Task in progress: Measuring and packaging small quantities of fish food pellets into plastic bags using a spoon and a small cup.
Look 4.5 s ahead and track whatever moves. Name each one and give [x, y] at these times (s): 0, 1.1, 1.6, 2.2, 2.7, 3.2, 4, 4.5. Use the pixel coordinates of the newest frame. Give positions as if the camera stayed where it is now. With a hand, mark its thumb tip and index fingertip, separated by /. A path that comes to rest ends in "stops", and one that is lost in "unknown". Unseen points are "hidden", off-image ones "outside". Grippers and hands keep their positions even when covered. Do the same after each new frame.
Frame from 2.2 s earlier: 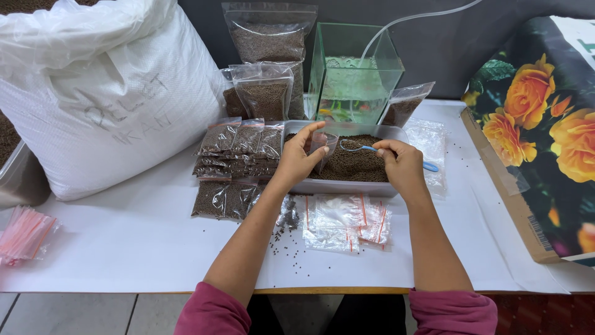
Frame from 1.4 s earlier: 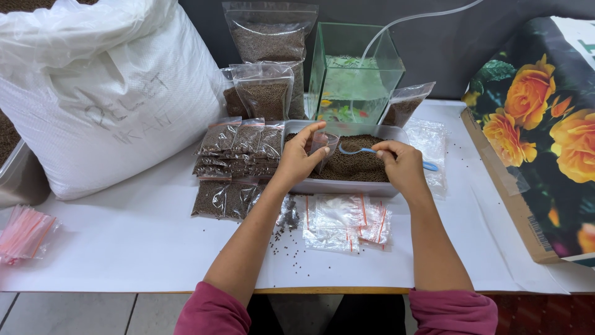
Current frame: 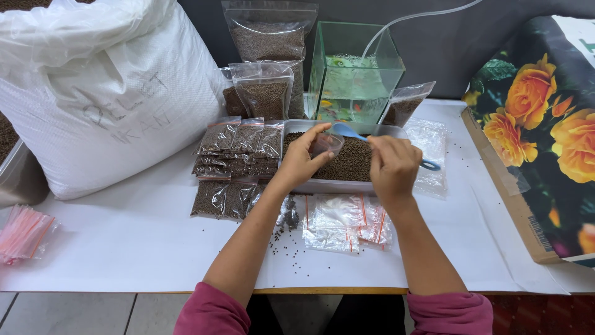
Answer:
blue plastic spoon: [384, 146] [394, 151] [377, 150] [392, 169] stops
small zip bag of pellets: [325, 148] [325, 150] [326, 150] [333, 158] [341, 163] stops
left hand: [331, 155]/[331, 124] [331, 155]/[327, 125] [332, 157]/[328, 122] [338, 158]/[342, 132] [348, 164]/[348, 157] [343, 168]/[349, 152] [339, 158]/[345, 156] [342, 179]/[345, 137]
right hand: [377, 143]/[368, 142] [385, 147]/[379, 145] [370, 145]/[363, 143] [337, 167]/[343, 149] [351, 152]/[349, 152] [350, 156]/[347, 149] [348, 156]/[348, 158] [344, 159]/[351, 159]

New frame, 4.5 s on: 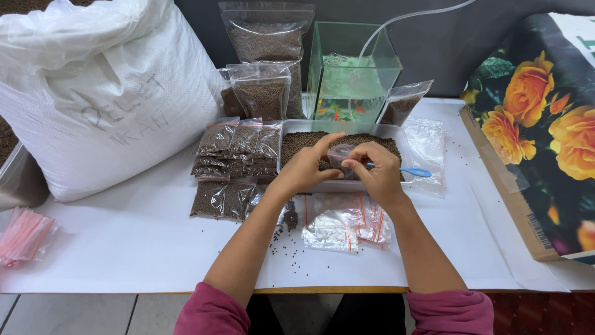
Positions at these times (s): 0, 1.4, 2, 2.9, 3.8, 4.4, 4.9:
small zip bag of pellets: [340, 161] [339, 166] [340, 165] [335, 159] [350, 143] [332, 152] [333, 155]
left hand: [339, 178]/[341, 135] [340, 160]/[340, 158] [339, 157]/[341, 156] [328, 146]/[329, 148] [334, 149]/[339, 137] [330, 150]/[319, 121] [336, 157]/[332, 127]
right hand: [341, 158]/[348, 158] [342, 156]/[343, 160] [352, 151]/[354, 156] [350, 153]/[352, 150] [365, 140]/[355, 146] [335, 170]/[346, 152] [343, 154]/[345, 148]

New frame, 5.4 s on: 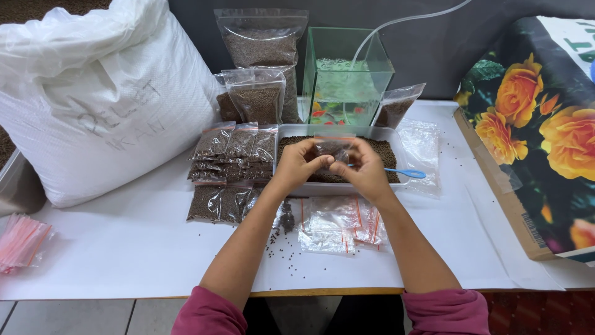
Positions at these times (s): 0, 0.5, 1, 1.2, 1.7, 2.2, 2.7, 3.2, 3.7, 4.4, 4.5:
small zip bag of pellets: [333, 154] [339, 145] [334, 150] [334, 148] [326, 164] [330, 155] [328, 149] [314, 145] [306, 147] [258, 173] [255, 178]
left hand: [332, 159]/[328, 146] [332, 160]/[329, 143] [331, 161]/[329, 146] [330, 159]/[328, 147] [328, 149]/[325, 147] [330, 155]/[326, 143] [328, 158]/[316, 126] [311, 150]/[304, 117] [304, 154]/[297, 121] [256, 176]/[254, 148] [253, 182]/[253, 158]
right hand: [327, 166]/[338, 141] [340, 157]/[339, 152] [345, 154]/[341, 154] [346, 153]/[342, 153] [333, 161]/[333, 157] [341, 156]/[340, 150] [338, 160]/[341, 150] [339, 159]/[341, 147] [316, 157]/[319, 147] [275, 174]/[274, 169] [269, 178]/[269, 177]

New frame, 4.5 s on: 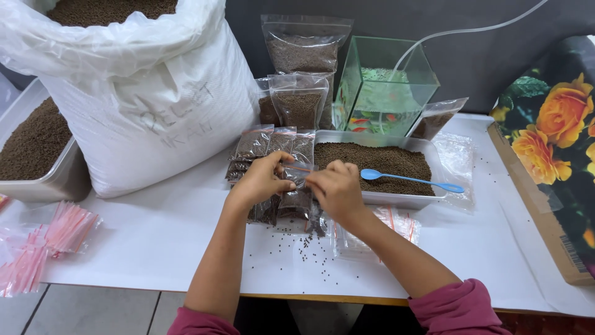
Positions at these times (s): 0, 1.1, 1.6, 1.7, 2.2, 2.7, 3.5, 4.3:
small zip bag of pellets: [297, 181] [292, 198] [289, 201] stops
small clear zip bag: hidden hidden hidden hidden [350, 229] [356, 225] [375, 152] [391, 162]
left hand: [290, 185]/[291, 161] [283, 196]/[285, 187] [286, 200]/[288, 187] [286, 199]/[288, 185] [310, 210]/[306, 186] [358, 197]/[359, 189] [372, 154]/[369, 146] [385, 171]/[383, 157]
right hand: [307, 182]/[307, 181] [292, 210]/[294, 208] [293, 206]/[294, 201] [294, 206]/[295, 199] [364, 238]/[367, 221] [371, 224]/[372, 220] [384, 168]/[385, 159] [378, 166]/[384, 162]

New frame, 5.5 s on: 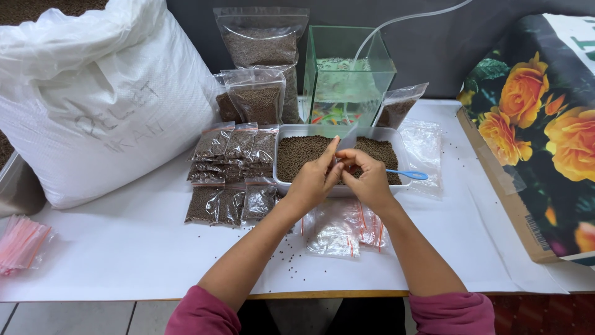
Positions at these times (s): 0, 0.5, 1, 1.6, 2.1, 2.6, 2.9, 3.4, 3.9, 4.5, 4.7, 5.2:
blue plastic spoon: [385, 171] [385, 171] [385, 171] [385, 171] [385, 171] [385, 171] [385, 171] [385, 171] [393, 157] [397, 156] [387, 151] [358, 142]
small clear zip bag: [344, 149] [344, 150] [336, 157] [336, 157] [347, 155] [346, 159] [344, 160] [328, 154] [318, 145] [303, 134] [292, 133] [289, 132]
left hand: [339, 167]/[337, 137] [331, 162]/[332, 137] [331, 161]/[334, 141] [329, 156]/[327, 139] [344, 175]/[350, 137] [343, 169]/[345, 145] [345, 173]/[344, 148] [341, 165]/[331, 139] [335, 162]/[316, 131] [320, 147]/[295, 118] [310, 142]/[285, 117] [307, 140]/[281, 116]
right hand: [338, 168]/[336, 155] [344, 163]/[347, 153] [349, 161]/[339, 157] [348, 159]/[346, 158] [345, 160]/[352, 148] [340, 165]/[345, 153] [344, 162]/[345, 154] [362, 147]/[359, 140] [388, 157]/[383, 154] [394, 153]/[384, 155] [380, 151]/[369, 153] [349, 148]/[346, 154]

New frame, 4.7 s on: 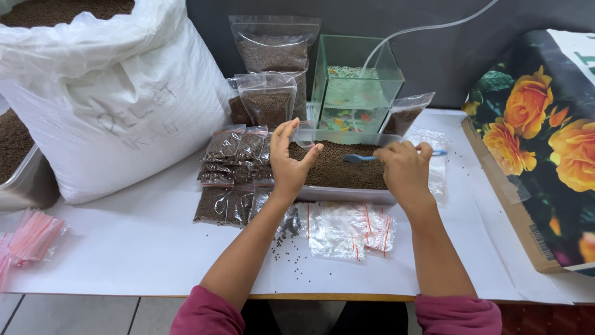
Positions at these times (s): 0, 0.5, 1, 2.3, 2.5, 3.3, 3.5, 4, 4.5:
blue plastic spoon: [394, 156] [366, 147] [348, 152] [395, 168] [394, 164] [396, 163] [405, 159] [396, 166] [401, 157]
small clear zip bag: [304, 136] [300, 134] [292, 134] [332, 155] [334, 154] [336, 155] [332, 152] [334, 153] [337, 159]
left hand: [321, 145]/[298, 120] [318, 143]/[294, 119] [309, 140]/[283, 120] [338, 168]/[332, 140] [343, 165]/[336, 139] [344, 168]/[334, 141] [342, 166]/[331, 140] [344, 166]/[332, 141] [347, 171]/[338, 148]
right hand: [388, 156]/[377, 158] [358, 153]/[355, 158] [339, 159]/[336, 166] [389, 168]/[380, 168] [390, 162]/[382, 161] [394, 161]/[385, 158] [402, 159]/[390, 157] [394, 165]/[386, 161] [401, 157]/[393, 151]

